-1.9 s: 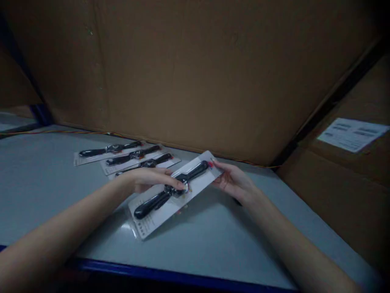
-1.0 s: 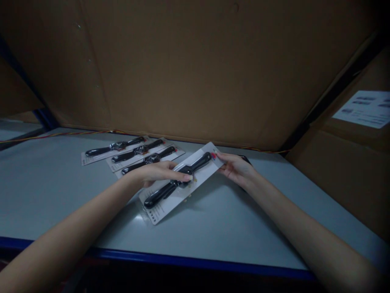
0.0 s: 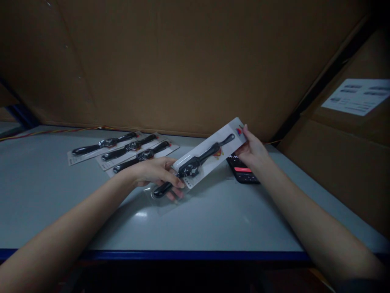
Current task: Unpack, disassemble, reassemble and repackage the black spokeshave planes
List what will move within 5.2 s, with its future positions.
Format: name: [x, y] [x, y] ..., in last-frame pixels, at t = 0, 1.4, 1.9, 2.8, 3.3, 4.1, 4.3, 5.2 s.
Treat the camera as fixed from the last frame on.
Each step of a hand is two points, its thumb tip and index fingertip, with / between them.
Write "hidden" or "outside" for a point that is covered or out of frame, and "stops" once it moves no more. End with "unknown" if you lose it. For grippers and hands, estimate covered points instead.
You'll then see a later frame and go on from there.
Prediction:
black spokeshave plane: [190, 167] [178, 148] [199, 157] [214, 155] [198, 159] [194, 156] [190, 150] [189, 154]
white printed backing card: [211, 154] [217, 164] [213, 168] stops
clear plastic blister shell: [186, 170] [182, 155] [202, 164] [171, 167] [189, 152] [189, 152] hidden hidden
small silver thumb screw: hidden hidden hidden [219, 155] [202, 162] [195, 157] stops
left hand: [182, 190]/[187, 178] [179, 165]/[178, 156] [198, 170]/[198, 165] [177, 154]/[169, 149] [204, 177]/[204, 166] [197, 164]/[193, 167] [194, 160]/[189, 164] [192, 160]/[190, 164]
right hand: [241, 128]/[238, 129] [217, 141]/[221, 137] [204, 146]/[201, 151] [213, 143]/[210, 143] [200, 146]/[196, 150] [200, 165]/[202, 172] [204, 159]/[199, 160] [199, 159]/[199, 161]

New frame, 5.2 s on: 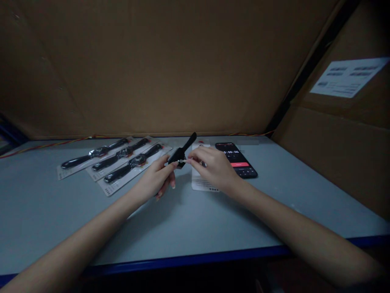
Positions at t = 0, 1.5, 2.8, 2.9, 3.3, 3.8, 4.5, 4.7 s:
small silver thumb screw: [182, 161] [181, 164] [182, 168] stops
left hand: [180, 163]/[179, 167] [178, 166]/[177, 167] [178, 169]/[177, 171] [178, 170]/[177, 171] stops
right hand: [188, 161]/[188, 163] [190, 167]/[180, 167] [192, 169]/[181, 169] [192, 171]/[181, 171] [188, 171]/[181, 168] [186, 168]/[185, 169] [186, 171]/[185, 167] [190, 169]/[181, 170]

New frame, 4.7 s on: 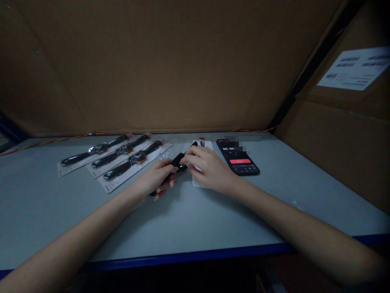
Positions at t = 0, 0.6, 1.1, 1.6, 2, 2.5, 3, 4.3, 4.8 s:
black spokeshave plane: [178, 161] [178, 162] [178, 163] [178, 162] [177, 165] [176, 167] [175, 164] [178, 152] [168, 150]
black cap with steel blade: hidden hidden hidden hidden hidden hidden hidden [186, 164] [187, 181]
small silver thumb screw: [183, 166] [184, 168] [184, 167] [184, 166] [184, 168] hidden hidden [173, 177] [173, 177]
left hand: [179, 169]/[179, 169] [179, 170]/[179, 169] [179, 170]/[179, 170] [178, 170]/[179, 171] [181, 171]/[181, 170] [180, 172]/[179, 176] [180, 171]/[178, 173] [179, 160]/[175, 164] [171, 155]/[169, 156]
right hand: [190, 166]/[182, 166] [192, 166]/[181, 170] [188, 168]/[181, 167] [184, 171]/[183, 167] [187, 171]/[180, 168] [187, 171]/[180, 171] [187, 171]/[178, 171] [182, 159]/[192, 167] [182, 174]/[193, 180]

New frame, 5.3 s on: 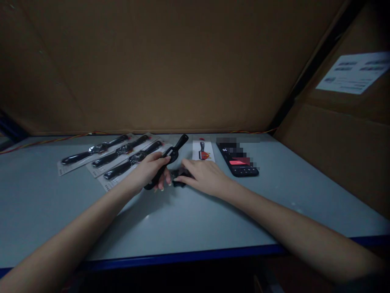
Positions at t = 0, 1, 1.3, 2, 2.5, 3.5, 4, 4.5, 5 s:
black spokeshave plane: [170, 156] [176, 195] [176, 202] [176, 197] [173, 195] stops
black spokeshave plane: [137, 158] [137, 158] [137, 158] [137, 158] [137, 158] [130, 159] [126, 137] [166, 170] [166, 168]
white printed backing card: [133, 166] [133, 166] [133, 166] [133, 166] [136, 167] [130, 171] [130, 149] [171, 178] [188, 156]
clear plastic blister shell: [136, 160] [136, 160] [136, 160] [136, 160] [136, 164] [128, 165] [129, 146] [165, 178] [164, 179]
left hand: [174, 158]/[169, 162] [171, 194]/[170, 196] [176, 201]/[172, 201] [172, 195]/[168, 197] [147, 157]/[135, 150] [145, 167]/[133, 149] [142, 143]/[133, 135] [179, 190]/[169, 166] [172, 187]/[176, 164]
right hand: [177, 180]/[184, 170] [204, 138]/[205, 152] [203, 137]/[204, 151] [201, 141]/[203, 155] [201, 142]/[203, 156] [198, 144]/[202, 158] [190, 148]/[188, 157] [186, 161]/[186, 150] [205, 139]/[203, 135]

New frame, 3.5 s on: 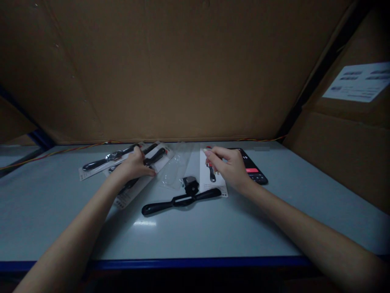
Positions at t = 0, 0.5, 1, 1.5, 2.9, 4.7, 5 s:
black spokeshave plane: [143, 166] [141, 147] [177, 176] [176, 175] [166, 159] [212, 155] [208, 157]
white printed backing card: [143, 177] [145, 156] [181, 184] [196, 164] hidden [203, 177] [203, 177]
clear plastic blister shell: [141, 171] [144, 154] [176, 184] [174, 184] [168, 169] hidden [171, 165]
left hand: [156, 174]/[145, 156] [155, 152]/[146, 145] [188, 195]/[179, 173] [182, 193]/[185, 171] [180, 164]/[172, 159] unknown
right hand: [206, 152]/[210, 166] [198, 157]/[196, 164] [195, 169]/[195, 158] [212, 147]/[210, 144] unknown

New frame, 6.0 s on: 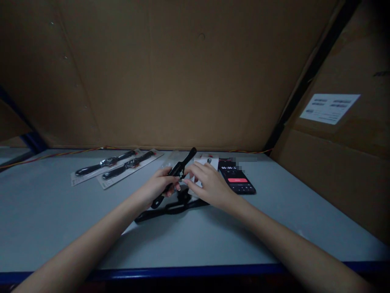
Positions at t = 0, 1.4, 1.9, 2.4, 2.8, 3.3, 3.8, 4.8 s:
left hand: [183, 178]/[181, 177] [182, 182]/[183, 180] [183, 183]/[184, 181] [184, 184]/[184, 181] [183, 184]/[183, 183] stops
right hand: [186, 181]/[183, 176] [200, 176]/[189, 180] [200, 176]/[186, 180] [197, 175]/[185, 180] [194, 177]/[182, 177] [187, 180]/[184, 174] [191, 183]/[182, 184] [189, 184]/[183, 186]

